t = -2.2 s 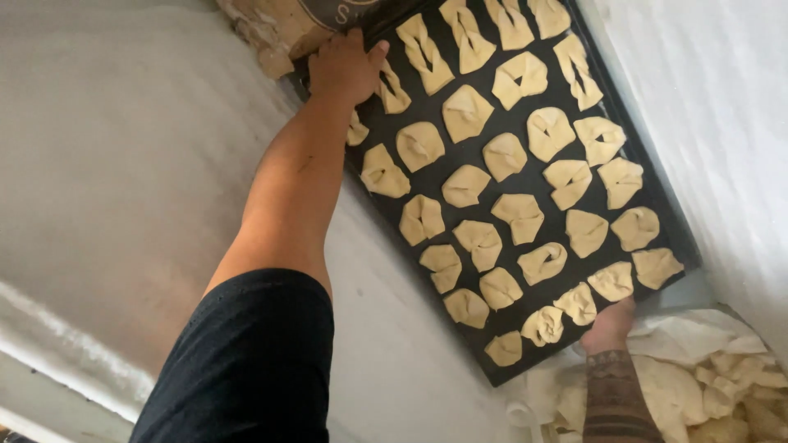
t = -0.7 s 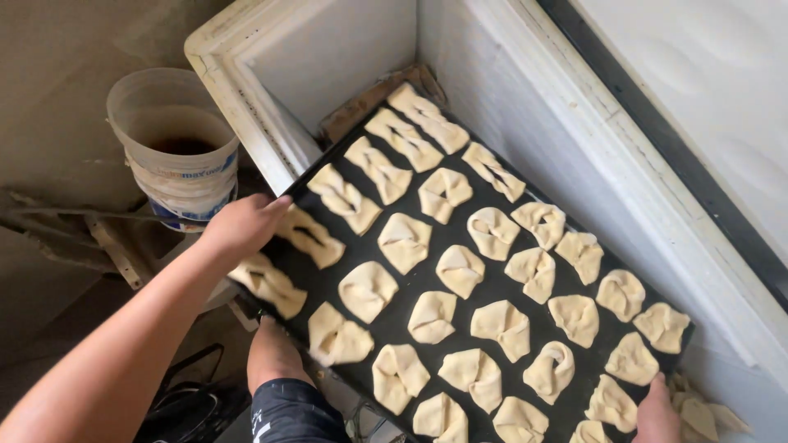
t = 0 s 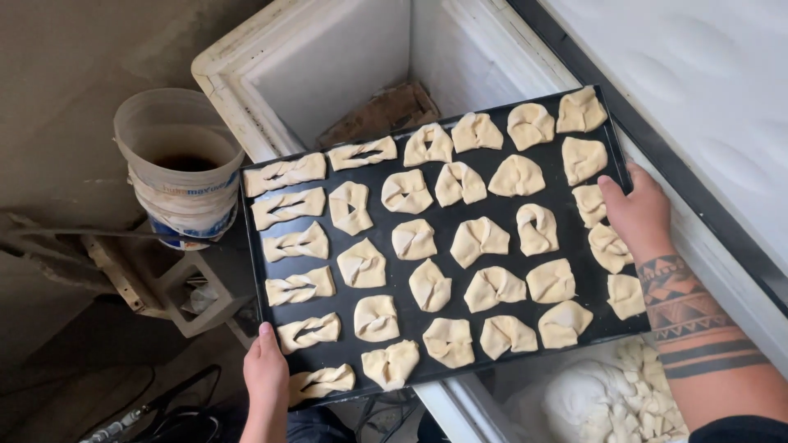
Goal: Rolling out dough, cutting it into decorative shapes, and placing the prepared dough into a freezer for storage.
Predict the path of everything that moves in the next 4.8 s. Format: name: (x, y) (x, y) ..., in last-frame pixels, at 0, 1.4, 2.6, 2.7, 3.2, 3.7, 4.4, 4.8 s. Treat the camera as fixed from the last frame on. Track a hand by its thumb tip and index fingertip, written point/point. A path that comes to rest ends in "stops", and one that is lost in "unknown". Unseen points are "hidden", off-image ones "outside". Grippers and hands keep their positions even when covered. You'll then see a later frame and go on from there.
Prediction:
black baking tray of shaped dough: (440, 246) (320, 158) (332, 186) stops
small pale square piece: hidden (485, 299) (485, 299) (485, 299) (476, 298) (467, 297) outside outside
left hand: (261, 324)/(281, 333) (217, 213)/(232, 219) (395, 334)/(392, 329) (391, 349)/(388, 349) (384, 373)/(368, 375) (397, 316)/(392, 311) (359, 273)/(359, 271) (325, 238)/(330, 236)
right hand: (608, 177)/(619, 169) (473, 103)/(469, 119) (488, 367)/(487, 364) (484, 350)/(492, 352) (478, 347)/(484, 345) (469, 293)/(465, 286) outside/(537, 438) outside

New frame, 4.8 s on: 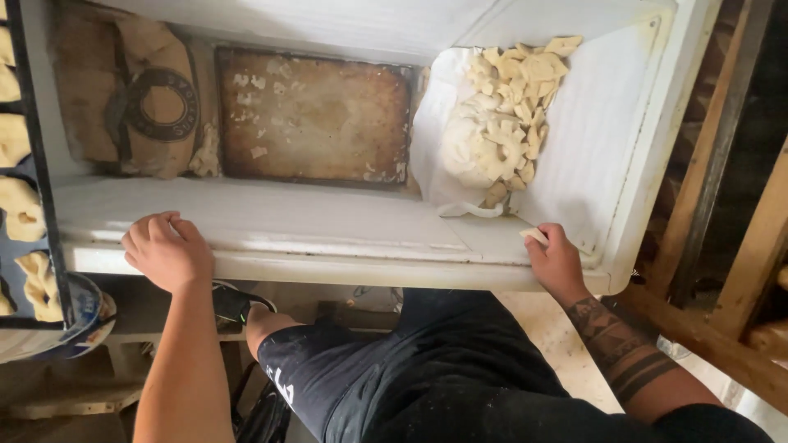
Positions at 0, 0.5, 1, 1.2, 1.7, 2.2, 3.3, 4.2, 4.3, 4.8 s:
small pale square piece: (533, 235) (502, 235) (502, 243) (504, 242) (511, 230) (518, 231) (594, 253) (616, 274) stops
left hand: (170, 223)/(174, 218) (293, 241)/(282, 233) (288, 248)/(280, 239) (291, 244)/(282, 236) (293, 222)/(284, 217) (288, 215)/(281, 212) (410, 226)/(398, 205) (493, 206)/(468, 175) (487, 180)/(451, 148) (430, 124)/(399, 111)
right hand: (529, 236)/(538, 227) (496, 244)/(504, 236) (492, 252)/(501, 242) (496, 249)/(505, 238) (504, 229)/(515, 217) (502, 226)/(515, 212) (584, 227)/(592, 226) (626, 321)/(615, 320) (636, 321)/(629, 317) (730, 345)/(732, 325)

